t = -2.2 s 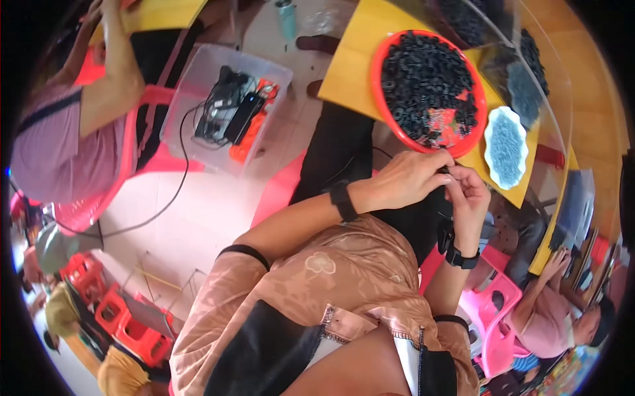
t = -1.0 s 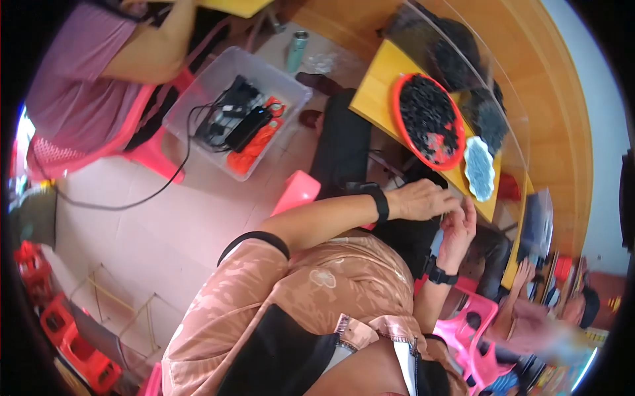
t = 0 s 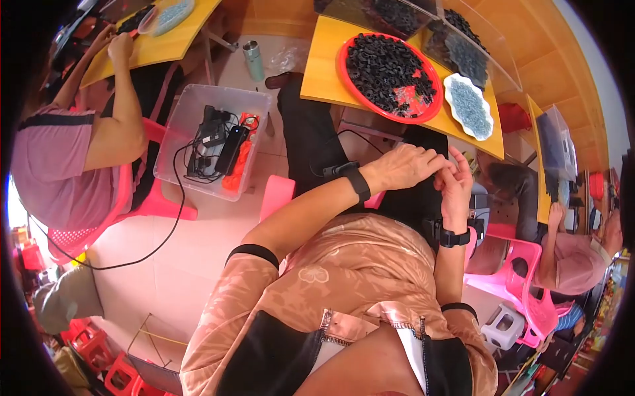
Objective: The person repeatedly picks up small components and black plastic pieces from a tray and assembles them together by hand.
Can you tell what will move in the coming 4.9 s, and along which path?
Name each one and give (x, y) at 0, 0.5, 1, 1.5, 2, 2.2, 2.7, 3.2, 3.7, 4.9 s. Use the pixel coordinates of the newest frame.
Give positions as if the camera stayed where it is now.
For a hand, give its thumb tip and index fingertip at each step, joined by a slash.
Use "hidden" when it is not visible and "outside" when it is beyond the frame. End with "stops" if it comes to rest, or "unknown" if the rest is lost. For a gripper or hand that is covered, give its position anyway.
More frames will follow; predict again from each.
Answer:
small black plastic piece: hidden (439, 159) hidden hidden hidden hidden hidden hidden hidden (401, 80)
left hand: (430, 169)/(435, 164) (436, 165)/(438, 155) (317, 68)/(309, 64) (310, 80)/(308, 76) (307, 75)/(310, 77) (305, 74)/(308, 77) (313, 77)/(318, 81) (312, 71)/(316, 71) (387, 65)/(384, 63) (397, 83)/(398, 74)
right hand: (441, 164)/(450, 149) (446, 160)/(444, 151) (464, 144)/(456, 142) (482, 143)/(472, 134) (480, 142)/(471, 136) (479, 145)/(470, 138) (484, 147)/(475, 142) (484, 148)/(476, 145) (459, 118)/(459, 115) (434, 96)/(434, 98)

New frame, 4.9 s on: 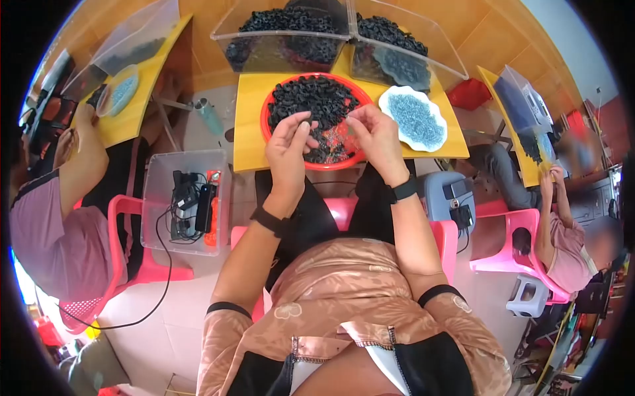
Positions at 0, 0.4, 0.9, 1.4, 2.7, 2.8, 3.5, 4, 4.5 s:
small black plastic piece: (310, 120) (327, 128) (332, 134) (329, 132) (315, 126) (311, 125) (305, 122) stops
left hand: (306, 125)/(307, 114) (319, 129)/(324, 121) (326, 134)/(331, 123) (325, 136)/(326, 120) (309, 131)/(312, 121) (306, 129)/(307, 117) (297, 126)/(299, 114) (293, 126)/(298, 113) (292, 125)/(295, 112)
right hand: (352, 121)/(353, 122) (352, 126)/(347, 117) (347, 135)/(344, 125) (355, 134)/(349, 118) (305, 146)/(313, 110) (327, 136)/(338, 107) (350, 142)/(356, 137) (353, 134)/(353, 129) (351, 137)/(350, 132)

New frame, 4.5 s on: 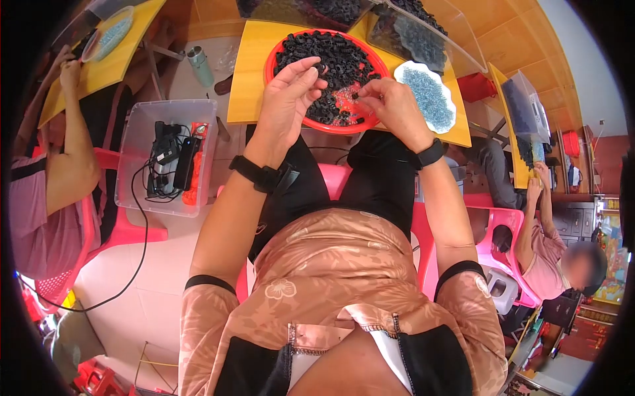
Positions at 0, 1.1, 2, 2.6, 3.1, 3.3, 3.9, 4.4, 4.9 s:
small black plastic piece: (321, 68) (337, 76) (343, 85) (348, 88) (353, 93) (349, 93) (351, 88) (346, 87) (568, 76)
left hand: (312, 72)/(316, 59) (325, 79)/(330, 68) (336, 87)/(338, 74) (343, 88)/(345, 80) (351, 96)/(355, 89) (348, 97)/(351, 92) (343, 91)/(340, 87) (341, 90)/(339, 88) (308, 69)/(313, 72)
right hand: (369, 99)/(368, 94) (350, 74)/(346, 69) (354, 89)/(348, 85) (360, 93)/(355, 92) (364, 98)/(362, 98) (360, 98)/(358, 100) (344, 103)/(358, 84) (338, 103)/(350, 85) (547, 65)/(567, 57)

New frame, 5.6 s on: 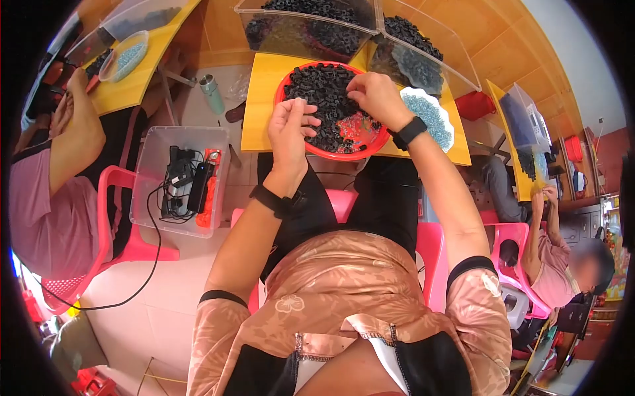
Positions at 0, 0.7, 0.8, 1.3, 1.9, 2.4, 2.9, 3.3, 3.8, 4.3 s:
left hand: (298, 100)/(304, 103) (325, 108)/(324, 105) (330, 110)/(329, 106) (320, 108)/(324, 102) (332, 113)/(334, 101) (335, 115)/(336, 103) (335, 116)/(338, 105) (330, 113)/(333, 103) (327, 111)/(329, 101) unknown
right hand: (353, 94)/(354, 89) (347, 114)/(351, 104) (343, 119)/(346, 108) (367, 132)/(367, 128) (365, 117)/(367, 113) (355, 111)/(353, 101) (355, 114)/(352, 94) (376, 117)/(374, 110) (364, 144)/(371, 137) (360, 124)/(364, 123)

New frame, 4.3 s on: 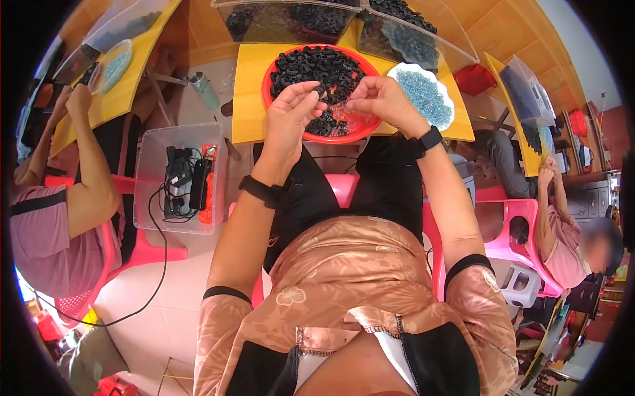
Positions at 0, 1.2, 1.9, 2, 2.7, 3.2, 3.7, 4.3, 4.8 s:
small black plastic piece: hidden (339, 105) (344, 110) (343, 111) (332, 95) (346, 99) (347, 103) (351, 110) (351, 110)
right hand: (351, 105)/(356, 103) (353, 105)/(359, 85) (357, 111)/(368, 95) (354, 112)/(366, 95) (340, 104)/(346, 98) (358, 91)/(347, 119) (361, 92)/(350, 120) (360, 98)/(365, 126) (365, 96)/(368, 127)

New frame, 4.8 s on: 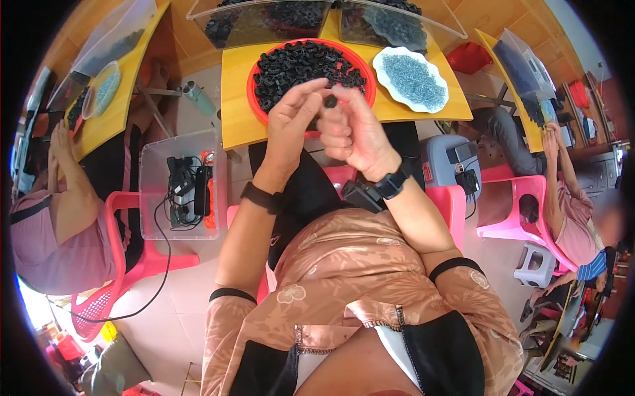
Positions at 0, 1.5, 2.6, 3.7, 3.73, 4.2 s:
small black plastic piece: hidden (318, 73) (298, 89) (307, 90) (306, 91) (284, 81)
left hand: (314, 93)/(324, 85) (298, 88)/(311, 85) (296, 90)/(302, 80) (304, 93)/(306, 85) (304, 93)/(306, 85) (279, 85)/(283, 77)
right hand: (343, 85)/(350, 116) (333, 74)/(332, 68) (358, 82)/(361, 79) (324, 90)/(318, 84) (323, 91)/(317, 84) (349, 98)/(349, 93)

